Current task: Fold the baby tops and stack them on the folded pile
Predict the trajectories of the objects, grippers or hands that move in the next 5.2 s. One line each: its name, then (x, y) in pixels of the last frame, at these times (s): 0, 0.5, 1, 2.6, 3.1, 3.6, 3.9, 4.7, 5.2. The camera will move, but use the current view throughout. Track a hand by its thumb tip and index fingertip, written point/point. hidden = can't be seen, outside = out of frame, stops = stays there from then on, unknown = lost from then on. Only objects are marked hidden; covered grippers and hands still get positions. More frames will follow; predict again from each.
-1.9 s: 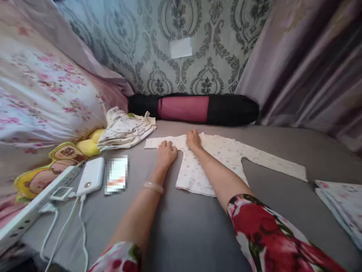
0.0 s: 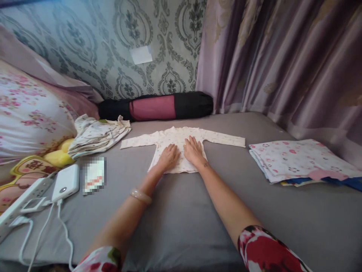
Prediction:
left hand: (178, 153)/(178, 148) (186, 160)/(182, 150) (185, 161)/(182, 150) (187, 146)/(185, 145) (200, 138)/(199, 132) (205, 141)/(202, 130) (204, 140)/(202, 129) (168, 133)/(169, 133) (173, 135)/(172, 132)
right hand: (185, 146)/(185, 140) (188, 148)/(188, 145) (218, 133)/(215, 129) (232, 129)/(235, 130) (234, 123)/(235, 120) (228, 118)/(229, 113) (225, 116)/(224, 113) (193, 123)/(193, 120) (175, 128)/(173, 133)

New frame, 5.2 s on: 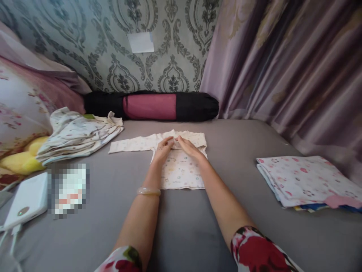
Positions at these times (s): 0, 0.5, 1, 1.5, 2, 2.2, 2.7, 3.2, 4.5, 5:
left hand: (174, 141)/(172, 136) (167, 142)/(167, 136) (166, 145)/(167, 138) (166, 146)/(168, 139) (168, 145)/(166, 139) (169, 145)/(169, 141) (171, 147)/(173, 145) (169, 147)/(171, 146) unknown

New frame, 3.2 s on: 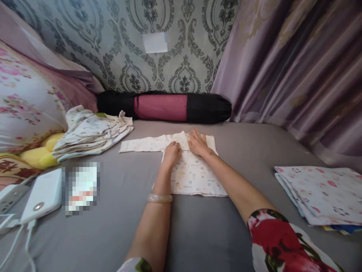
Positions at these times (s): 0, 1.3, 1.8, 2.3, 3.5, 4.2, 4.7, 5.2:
right hand: (188, 141)/(189, 133) (167, 142)/(170, 136) (138, 156)/(135, 155) (140, 149)/(135, 148) (186, 130)/(183, 132) (203, 132)/(199, 139) (200, 135)/(199, 136) (203, 144)/(206, 132)

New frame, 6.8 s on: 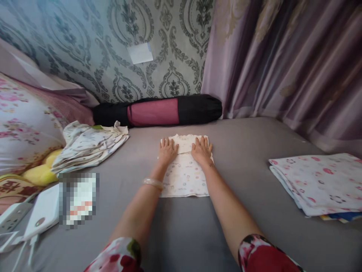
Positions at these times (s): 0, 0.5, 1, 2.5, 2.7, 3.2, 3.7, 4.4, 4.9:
cream patterned long-sleeved baby top: (184, 165) (184, 165) (184, 165) (184, 165) (184, 165) (184, 165) (184, 165) (184, 163) (184, 156)
left hand: (177, 144)/(173, 140) (177, 145)/(172, 140) (185, 176)/(184, 163) (164, 189)/(166, 174) (162, 190)/(165, 174) (161, 198)/(163, 178) (153, 200)/(157, 196) (154, 187)/(155, 188) (158, 167)/(154, 165)
right hand: (194, 144)/(197, 138) (194, 144)/(198, 138) (187, 172)/(185, 161) (204, 185)/(200, 171) (207, 186)/(202, 172) (210, 193)/(205, 176) (224, 196)/(214, 194) (221, 180)/(215, 181) (211, 164)/(211, 160)

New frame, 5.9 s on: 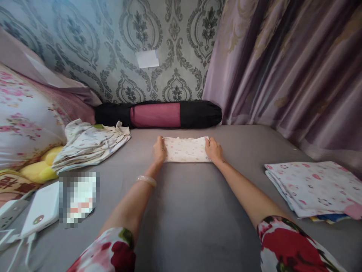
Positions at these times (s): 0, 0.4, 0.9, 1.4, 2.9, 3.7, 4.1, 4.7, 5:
left hand: (163, 140)/(164, 139) (164, 140)/(166, 139) (165, 142)/(162, 141) (182, 148)/(181, 143) (175, 147)/(169, 144) (170, 146)/(166, 143) (177, 146)/(173, 141) (179, 146)/(175, 142) (184, 150)/(182, 145)
right hand: (206, 140)/(208, 142) (206, 140)/(209, 143) (208, 139)/(210, 142) (184, 149)/(182, 142) (194, 146)/(199, 141) (201, 144)/(205, 140) (192, 145)/(194, 139) (190, 145)/(191, 139) (188, 148)/(189, 143)

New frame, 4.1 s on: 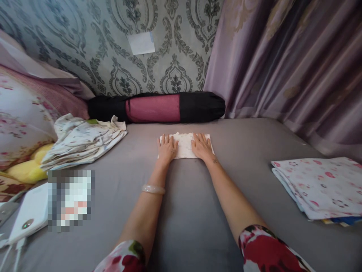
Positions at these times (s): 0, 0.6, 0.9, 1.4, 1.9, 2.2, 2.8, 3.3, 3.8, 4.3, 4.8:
left hand: (176, 142)/(172, 137) (178, 142)/(175, 137) (184, 146)/(182, 140) (182, 144)/(183, 137) (173, 144)/(177, 138) (160, 142)/(162, 138) (158, 142)/(161, 139) (157, 142)/(160, 139) (156, 142)/(159, 139) (157, 141)/(160, 138) (168, 142)/(172, 139)
right hand: (193, 141)/(195, 134) (191, 141)/(192, 134) (188, 144)/(189, 138) (185, 144)/(184, 137) (184, 146)/(184, 140) (178, 143)/(179, 136) (174, 143)/(177, 136) (167, 144)/(170, 137) (161, 143)/(162, 137) (161, 145)/(161, 138) (172, 144)/(172, 138)

